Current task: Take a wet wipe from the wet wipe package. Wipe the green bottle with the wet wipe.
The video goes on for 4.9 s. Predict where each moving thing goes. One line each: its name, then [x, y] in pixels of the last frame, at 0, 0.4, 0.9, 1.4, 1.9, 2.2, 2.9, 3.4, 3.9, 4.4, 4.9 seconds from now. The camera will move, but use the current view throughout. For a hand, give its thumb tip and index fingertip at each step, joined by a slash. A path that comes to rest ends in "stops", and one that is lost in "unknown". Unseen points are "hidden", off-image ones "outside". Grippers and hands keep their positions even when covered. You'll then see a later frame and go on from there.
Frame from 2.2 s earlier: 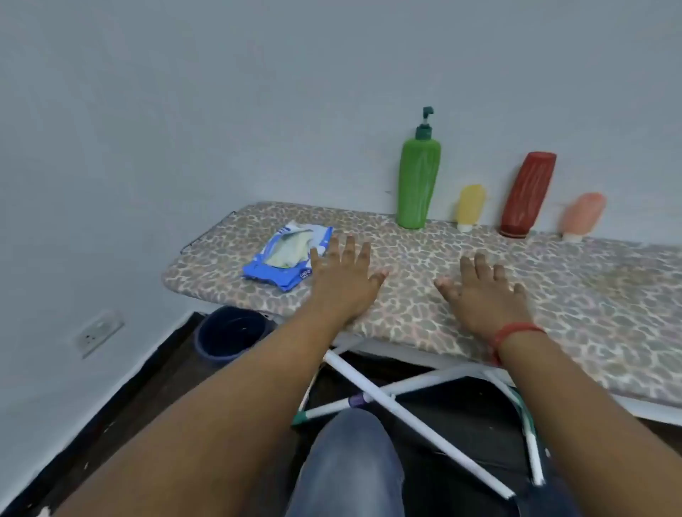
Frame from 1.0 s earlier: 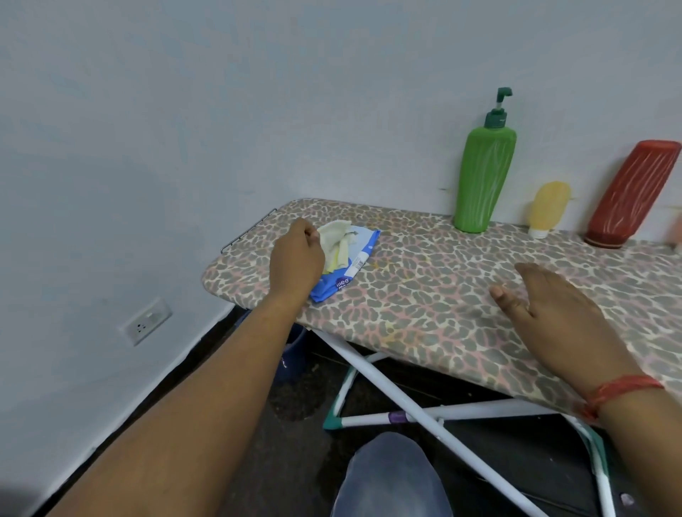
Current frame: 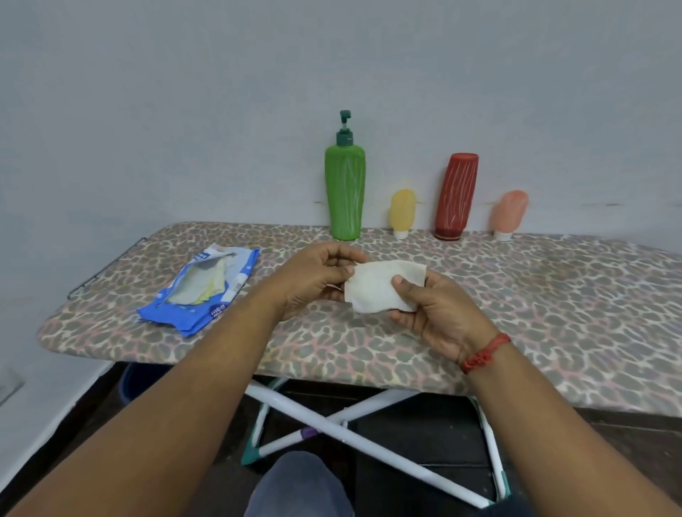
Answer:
green pump bottle: [345, 189] [345, 189] [345, 184] [346, 204] [355, 246] [358, 247] [354, 253] [350, 254] [353, 251] stops
white wet wipe: [382, 286] [426, 249] [439, 248] [437, 249] [429, 255] [414, 226] [352, 216] [338, 241] [334, 242] [352, 220] [358, 219]
left hand: [351, 271]/[362, 262] [330, 239]/[309, 226] [361, 212]/[334, 201] [370, 228]/[339, 212] [319, 235]/[368, 242] [324, 238]/[376, 246] [325, 233]/[375, 239] [330, 236]/[369, 236] [338, 238]/[370, 237] [330, 237]/[375, 242] [327, 235]/[376, 240]
right hand: [393, 277]/[386, 271] [437, 242]/[436, 236] [450, 244]/[445, 237] [449, 244]/[442, 236] [441, 247]/[439, 238] [424, 214]/[422, 208] [375, 213]/[368, 208] [359, 237]/[351, 235] [356, 242]/[348, 233] [371, 212]/[366, 209] [377, 215]/[372, 205]

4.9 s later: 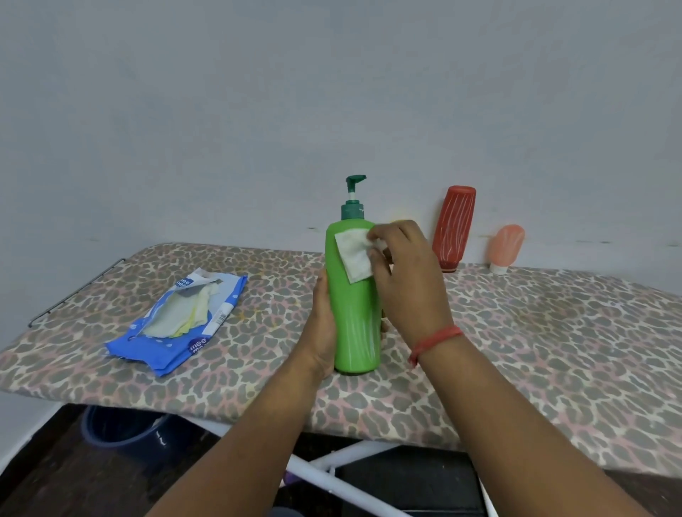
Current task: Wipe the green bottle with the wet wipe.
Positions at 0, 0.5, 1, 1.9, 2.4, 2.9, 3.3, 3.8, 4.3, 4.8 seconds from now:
green pump bottle: [353, 291] [354, 291] [347, 289] [350, 287] [352, 285] [356, 284] [352, 283] [358, 284] [364, 275] [360, 273]
white wet wipe: [356, 254] [362, 237] [360, 288] [358, 327] [368, 364] [348, 338] [338, 360] [347, 370] [343, 321] [346, 305]
left hand: [322, 268]/[373, 274] [324, 268]/[379, 285] [321, 270]/[373, 274] [317, 269]/[369, 278] [318, 267]/[373, 285] [327, 269]/[375, 282] [329, 268]/[376, 288] [331, 269]/[383, 293] [335, 271]/[381, 285] [330, 269]/[378, 279]
right hand: [376, 249]/[370, 239] [386, 234]/[374, 220] [380, 283]/[373, 278] [371, 318]/[371, 324] [378, 353]/[378, 359] [361, 327]/[362, 333] [353, 355]/[352, 362] [362, 356]/[364, 364] [355, 313]/[355, 317] [360, 299]/[355, 294]

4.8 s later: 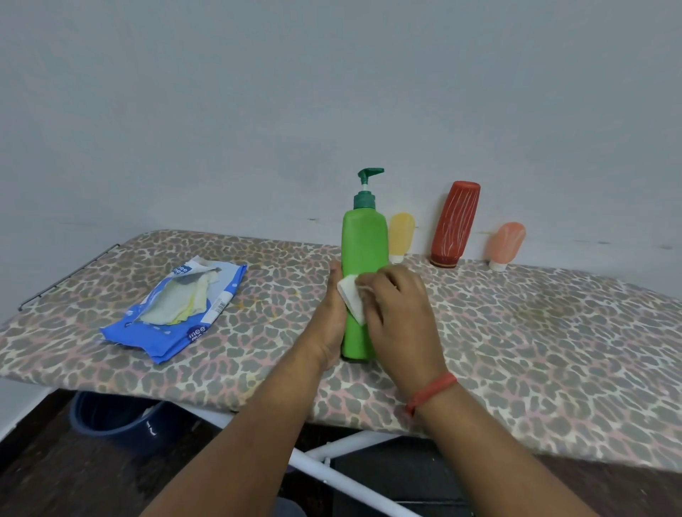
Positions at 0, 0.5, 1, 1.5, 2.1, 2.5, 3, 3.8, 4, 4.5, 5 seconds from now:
green pump bottle: [364, 264] [366, 282] [350, 275] [351, 271] [357, 271] [359, 274] [359, 281] [352, 292] [356, 289] [359, 284] [349, 288]
white wet wipe: [351, 295] [364, 231] [363, 291] [350, 339] [340, 329] [347, 348] [380, 246] [349, 207] [352, 196] [368, 192] [349, 222]
left hand: [335, 259]/[382, 271] [346, 261]/[387, 276] [329, 256]/[377, 269] [323, 257]/[370, 274] [333, 258]/[378, 278] [334, 248]/[359, 260] [361, 228]/[362, 225] [360, 240]/[366, 241] [364, 240]/[369, 242] [355, 236]/[356, 224] [351, 238]/[357, 224]
right hand: [365, 290]/[360, 285] [381, 221]/[372, 211] [376, 295]/[373, 286] [363, 339]/[358, 337] [352, 330]/[351, 330] [353, 352]/[358, 348] [384, 247]/[388, 241] [359, 208]/[367, 207] [356, 201]/[372, 200] [367, 194]/[354, 197] [359, 220]/[356, 210]

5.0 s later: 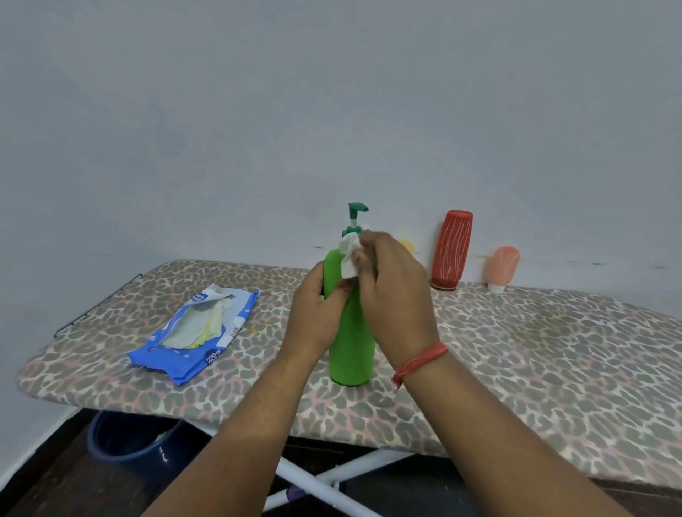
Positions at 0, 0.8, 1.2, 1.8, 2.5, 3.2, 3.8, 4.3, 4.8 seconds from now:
green pump bottle: [351, 312] [356, 309] [350, 322] [362, 310] [360, 301] [350, 311] [332, 327] [333, 313] [325, 314]
white wet wipe: [350, 254] [370, 247] [341, 265] [372, 247] [373, 282] [374, 314] [342, 297] [335, 342] [337, 372]
left hand: [352, 267]/[357, 255] [351, 265]/[355, 260] [354, 274]/[358, 274] [361, 268]/[362, 260] [356, 261]/[352, 261] [350, 273]/[328, 261] [324, 252]/[321, 250] [341, 252]/[323, 251] [323, 246]/[304, 250]
right hand: [357, 252]/[355, 243] [380, 241]/[370, 242] [360, 266]/[352, 269] [388, 248]/[379, 246] [352, 345]/[346, 346] [375, 308]/[375, 304] [341, 298]/[343, 293] [350, 348]/[351, 354] [350, 376]/[357, 384]

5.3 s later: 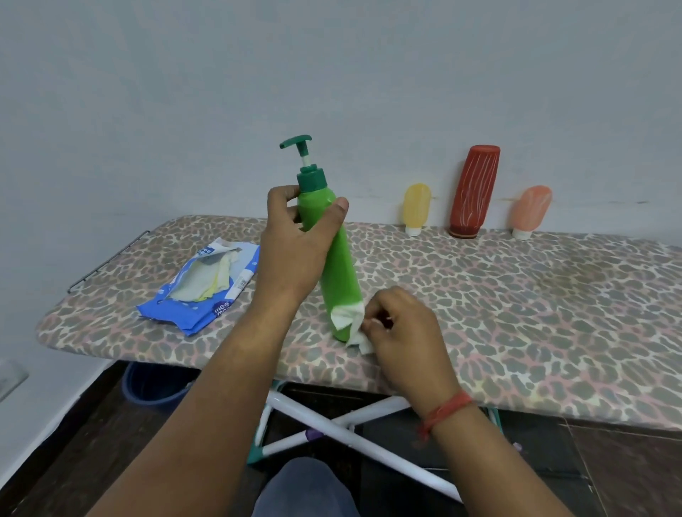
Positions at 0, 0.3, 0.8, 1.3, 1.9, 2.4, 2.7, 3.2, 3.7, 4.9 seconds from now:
green pump bottle: [335, 260] [384, 250] [379, 248] [374, 265] [378, 264] [378, 252] [377, 251] [368, 249] [371, 252] [376, 254]
white wet wipe: [352, 324] [378, 294] [374, 270] [371, 251] [370, 252] [364, 259] [367, 333] [387, 341] [396, 312] [382, 196]
left hand: [341, 197]/[310, 187] [374, 194]/[370, 181] [358, 189]/[401, 195] [353, 190]/[396, 191] [366, 189]/[406, 199] [365, 189]/[406, 197] [353, 187]/[396, 194] [337, 186]/[382, 196] [348, 185]/[388, 191] [361, 175]/[376, 183]
right hand: [367, 321]/[369, 324] [390, 293]/[394, 297] [392, 264]/[388, 266] [388, 249]/[386, 251] [387, 247]/[385, 249] [382, 253]/[384, 256] [386, 348]/[381, 342] [409, 341]/[400, 337] [411, 307]/[398, 303] [399, 190]/[390, 192]

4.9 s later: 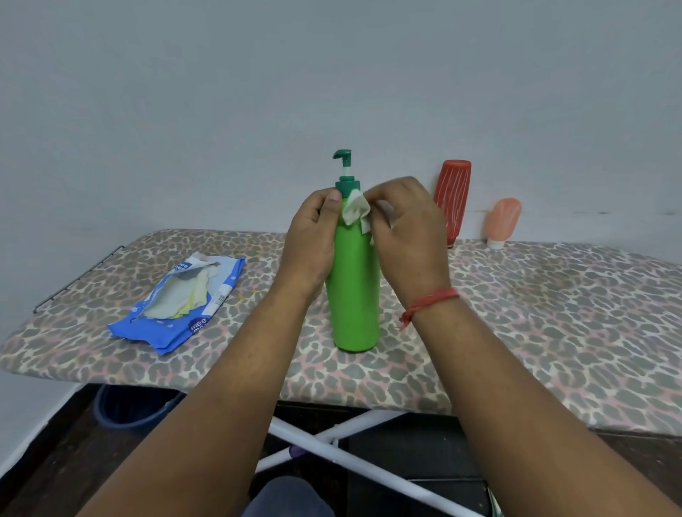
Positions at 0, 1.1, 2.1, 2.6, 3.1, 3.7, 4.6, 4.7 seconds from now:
green pump bottle: [353, 267] [346, 265] [347, 267] [351, 269] [353, 273] [358, 274] [326, 280] [321, 264]
white wet wipe: [357, 210] [362, 352] [355, 328] [360, 199] [357, 199] [368, 199] [329, 252] [321, 284]
left hand: [336, 190]/[352, 198] [320, 192]/[336, 201] [320, 193]/[338, 198] [328, 194]/[346, 199] [333, 195]/[351, 202] [336, 199]/[343, 195] [320, 204]/[337, 203] [306, 201]/[329, 201]
right hand: [373, 205]/[365, 206] [381, 342]/[374, 345] [369, 321]/[362, 322] [370, 200]/[362, 199] [364, 189]/[362, 201] [374, 193]/[372, 204] [334, 246]/[339, 249] [325, 281]/[330, 283]

